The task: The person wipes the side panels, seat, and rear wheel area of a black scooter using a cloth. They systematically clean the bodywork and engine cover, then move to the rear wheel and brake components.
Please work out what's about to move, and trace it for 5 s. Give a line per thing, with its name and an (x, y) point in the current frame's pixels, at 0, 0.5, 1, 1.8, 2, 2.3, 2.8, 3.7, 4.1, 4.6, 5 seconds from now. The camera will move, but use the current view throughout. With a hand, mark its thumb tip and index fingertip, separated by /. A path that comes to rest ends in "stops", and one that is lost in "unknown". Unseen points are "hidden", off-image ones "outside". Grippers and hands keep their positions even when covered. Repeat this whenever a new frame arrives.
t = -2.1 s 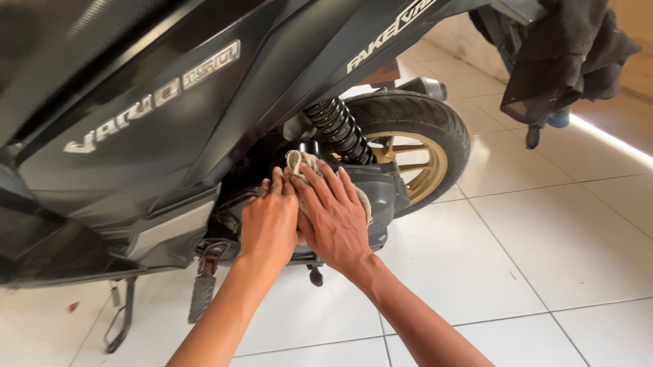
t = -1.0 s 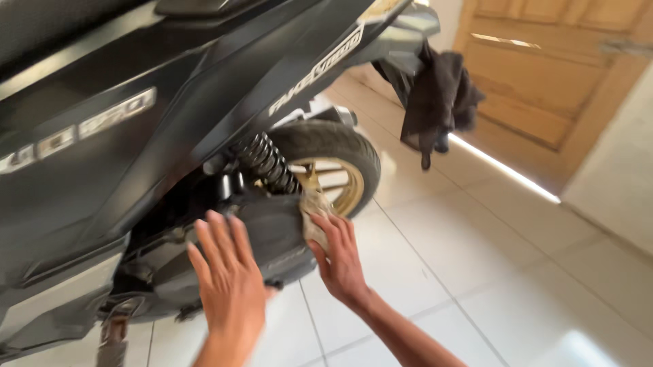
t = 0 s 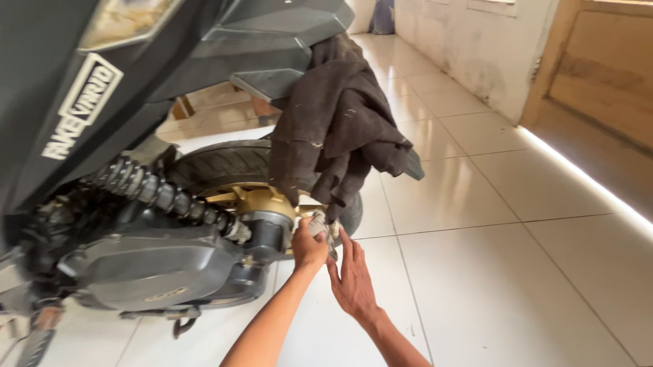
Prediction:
small beige cleaning rag: (323, 227) (291, 233) (272, 255) (297, 248) (288, 257) (281, 254) (282, 256) (281, 254) (263, 258) (294, 245) (293, 238)
left hand: (320, 234)/(314, 218) (297, 241)/(287, 225) (279, 268)/(273, 251) (298, 264)/(287, 239) (287, 272)/(283, 247) (283, 259)/(265, 247) (285, 265)/(272, 249) (283, 261)/(273, 247) (278, 261)/(265, 251) (294, 248)/(282, 235) (294, 241)/(277, 225)
right hand: (331, 262)/(342, 231) (345, 260)/(352, 228) (339, 263)/(345, 227) (341, 253)/(342, 230) (342, 253)/(343, 231) (342, 254)/(343, 234) (342, 253)/(342, 236) (346, 245)/(349, 222) (346, 253)/(348, 231) (344, 245)/(351, 218) (349, 246)/(355, 220)

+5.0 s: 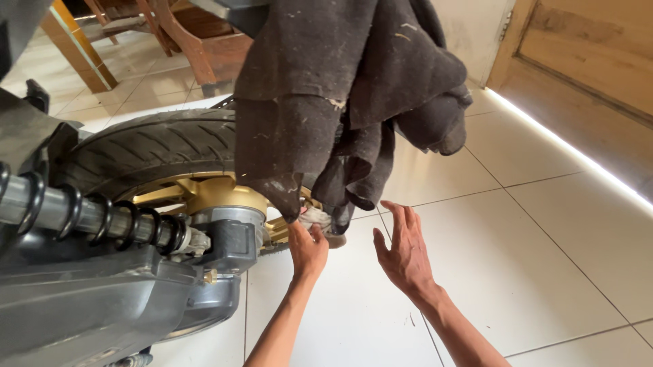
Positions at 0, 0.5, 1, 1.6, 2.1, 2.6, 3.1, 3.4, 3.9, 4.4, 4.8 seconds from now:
small beige cleaning rag: (316, 220) (319, 214) (291, 201) (220, 194) (328, 229) (289, 231) (269, 263) (262, 260) (285, 253) (282, 246) (281, 257)
left hand: (317, 224)/(299, 206) (317, 217)/(284, 202) (290, 190)/(250, 181) (251, 182)/(207, 182) (330, 218)/(307, 211) (308, 250)/(301, 230) (259, 268)/(259, 247) (254, 258)/(251, 259) (273, 262)/(271, 240) (282, 260)/(272, 232) (274, 262)/(262, 250)
right hand: (377, 232)/(384, 202) (371, 228)/(377, 197) (374, 231)/(377, 203) (378, 229)/(382, 203) (383, 235)/(387, 211) (388, 244)/(389, 227) (383, 242)/(382, 233) (383, 245)/(381, 237) (387, 245)/(384, 237) (370, 248)/(375, 204) (353, 254)/(361, 209)

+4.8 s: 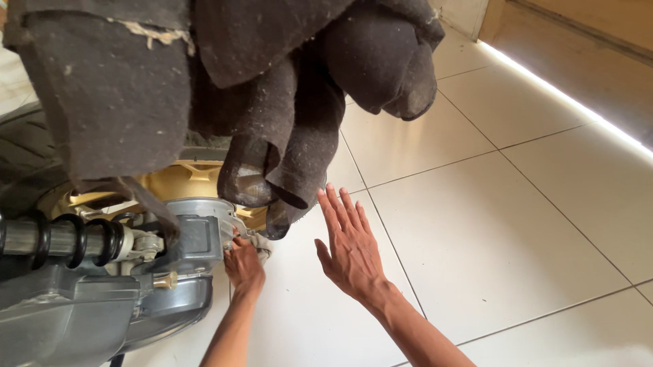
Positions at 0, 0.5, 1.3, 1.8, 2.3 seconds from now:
small beige cleaning rag: (256, 245) (295, 228) (294, 225) (303, 219) (303, 215)
left hand: (249, 251)/(235, 239) (296, 227)/(282, 209) (291, 216)/(286, 207) (298, 220)/(285, 193) (294, 213)/(294, 202)
right hand: (319, 242)/(323, 192) (313, 245)/(320, 198) (319, 236)/(329, 194) (312, 230)/(328, 189) (315, 227)/(328, 187)

